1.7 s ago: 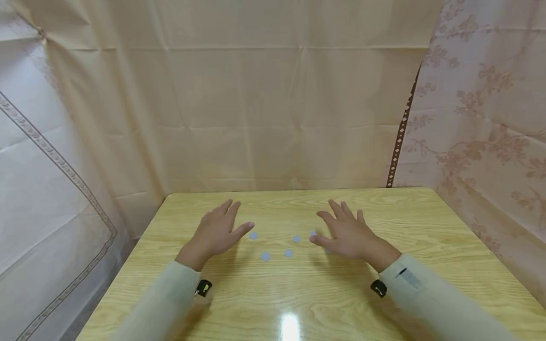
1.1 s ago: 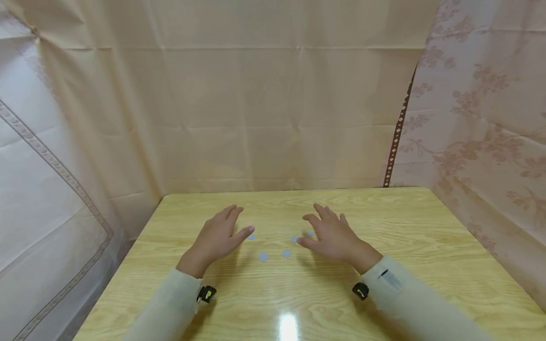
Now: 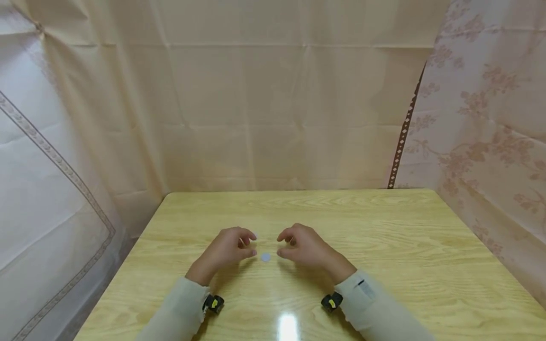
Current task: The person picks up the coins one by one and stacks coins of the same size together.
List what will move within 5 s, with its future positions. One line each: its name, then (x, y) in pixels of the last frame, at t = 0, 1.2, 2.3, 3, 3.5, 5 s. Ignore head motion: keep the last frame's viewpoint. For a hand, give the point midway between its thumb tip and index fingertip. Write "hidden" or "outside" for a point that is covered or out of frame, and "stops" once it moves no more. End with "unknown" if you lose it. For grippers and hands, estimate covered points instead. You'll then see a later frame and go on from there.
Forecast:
silver coin: (265, 258) (265, 258) (269, 261) (270, 264) (271, 262) (274, 271)
left hand: (258, 247) (265, 258) (266, 262) (267, 265) (268, 263) (270, 272)
right hand: (279, 246) (272, 259) (271, 261) (271, 263) (272, 266) (278, 270)

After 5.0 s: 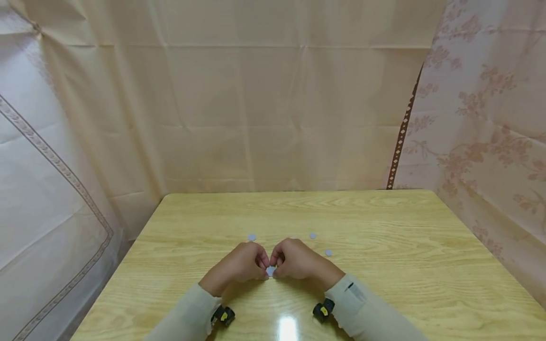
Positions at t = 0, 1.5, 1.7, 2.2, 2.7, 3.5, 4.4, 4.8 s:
silver coin: (270, 271) (270, 264) (259, 286) (259, 286) (259, 286) (260, 287) (263, 286) (265, 289)
left hand: (268, 273) (262, 259) (263, 262) (254, 286) (250, 297) (257, 292) (254, 284) (251, 255)
right hand: (275, 271) (271, 267) (273, 269) (272, 285) (264, 294) (266, 291) stops

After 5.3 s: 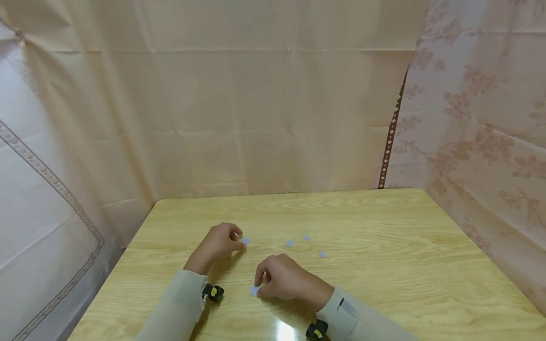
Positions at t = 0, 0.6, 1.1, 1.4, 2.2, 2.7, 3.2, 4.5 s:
silver coin: (246, 241) (247, 242) (248, 244) (249, 245) (249, 245) (245, 247) (242, 251) (244, 273)
left hand: (245, 242) (248, 244) (248, 246) (247, 247) (247, 247) (245, 249) (242, 253) (245, 274)

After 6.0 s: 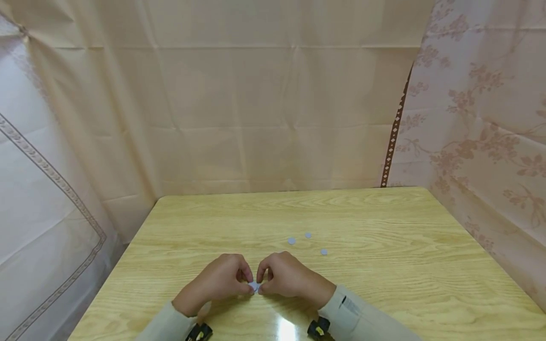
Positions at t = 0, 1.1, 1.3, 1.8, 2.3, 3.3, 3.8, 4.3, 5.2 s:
right hand: (260, 287) (261, 286) (260, 286) (261, 286) (261, 286) (269, 268) (283, 246) (289, 241) (282, 256)

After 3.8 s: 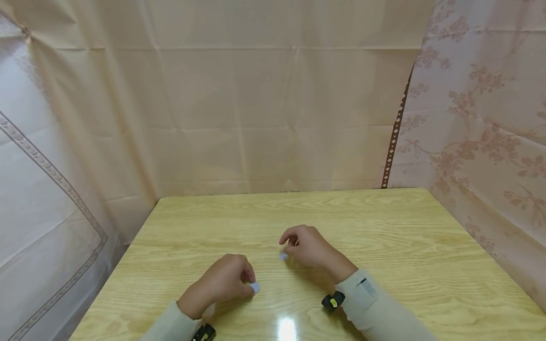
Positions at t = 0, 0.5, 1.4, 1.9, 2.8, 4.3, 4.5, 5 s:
right hand: (284, 247) (290, 241) (283, 257) (284, 258) (286, 261) (282, 256) stops

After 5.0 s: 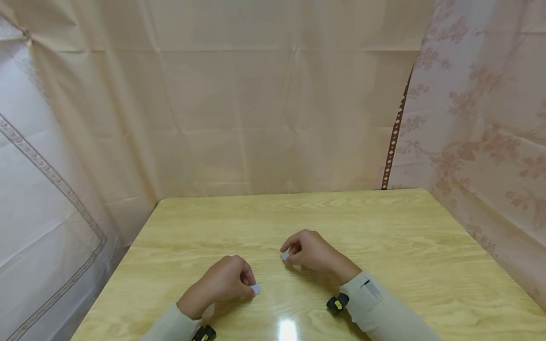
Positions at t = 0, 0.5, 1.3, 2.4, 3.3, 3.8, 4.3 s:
silver coin: (285, 256) (287, 271) (282, 287) (282, 294) stops
right hand: (285, 257) (287, 272) (281, 290) (281, 297) stops

